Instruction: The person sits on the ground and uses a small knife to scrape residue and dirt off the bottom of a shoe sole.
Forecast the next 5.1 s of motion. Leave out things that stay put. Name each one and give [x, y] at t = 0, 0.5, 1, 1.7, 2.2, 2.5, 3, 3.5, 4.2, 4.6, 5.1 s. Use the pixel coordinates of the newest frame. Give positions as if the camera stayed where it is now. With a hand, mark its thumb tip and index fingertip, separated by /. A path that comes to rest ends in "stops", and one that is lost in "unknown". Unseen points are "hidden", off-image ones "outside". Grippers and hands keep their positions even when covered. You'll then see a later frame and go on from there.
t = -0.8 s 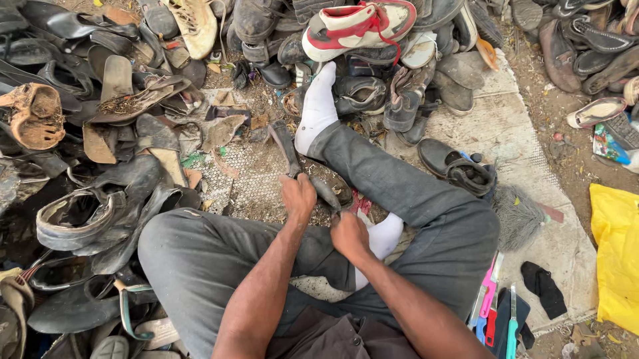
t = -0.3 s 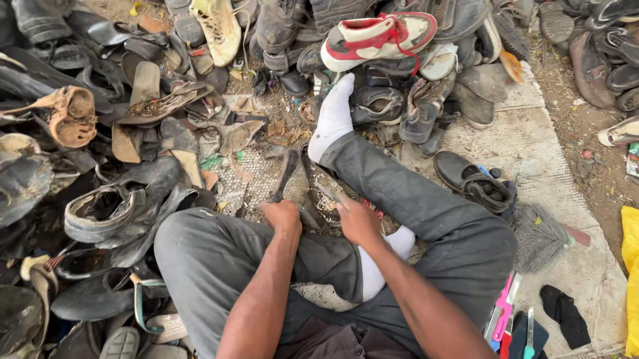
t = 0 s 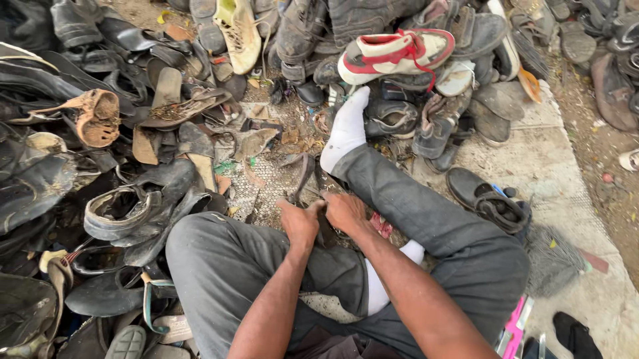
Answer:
small knife: [323, 195] [331, 214] [342, 221] [380, 241] [340, 204] [334, 203] [335, 210] [342, 198] [375, 213] [383, 204] [519, 137]
torn dark shoe upper: [310, 191] [318, 203] [328, 212] [300, 230] [315, 209] [316, 200] [319, 204] [321, 204] outside hidden hidden
dirty black shoe sole: [329, 191] [337, 197] [349, 206] [342, 200] [342, 200] [342, 200] [342, 200] [342, 200] [342, 200] [353, 203] [430, 157]
left hand: [315, 198]/[285, 200] [322, 218]/[296, 206] [328, 234]/[303, 219] [308, 237]/[278, 224] [319, 202]/[305, 200] [342, 210]/[311, 202] [340, 219]/[322, 206] [334, 208]/[328, 202] [235, 187]/[231, 183] [262, 177]/[250, 168] [289, 170]/[279, 161]
right hand: [329, 201]/[324, 197] [346, 222]/[340, 218] [365, 234]/[352, 228] [397, 256]/[378, 244] [340, 226]/[342, 229] [333, 228]/[335, 231] [345, 227]/[340, 231] [341, 216]/[336, 211] [361, 218]/[367, 220] [369, 229]/[376, 226] [526, 144]/[516, 151]

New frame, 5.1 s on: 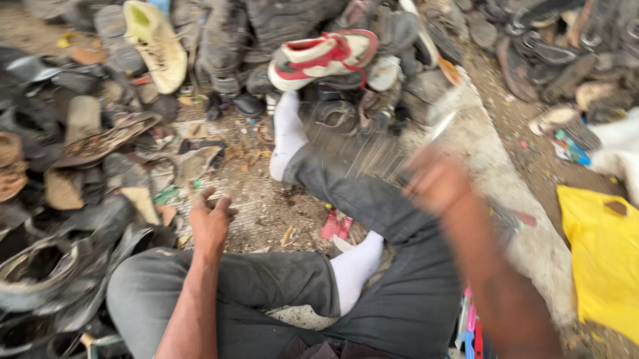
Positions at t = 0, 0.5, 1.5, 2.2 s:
small knife: [438, 130] [453, 172] [321, 211] [307, 216]
black low-cut shoe: [429, 181] [429, 176] [265, 207] [269, 195]
left hand: [227, 196]/[216, 187] [244, 198]/[232, 190] [254, 210]/[245, 201] [274, 213]/[267, 206]
right hand: [445, 135]/[439, 142] [455, 191]/[461, 184] [322, 226]/[315, 240] [312, 232]/[315, 222]

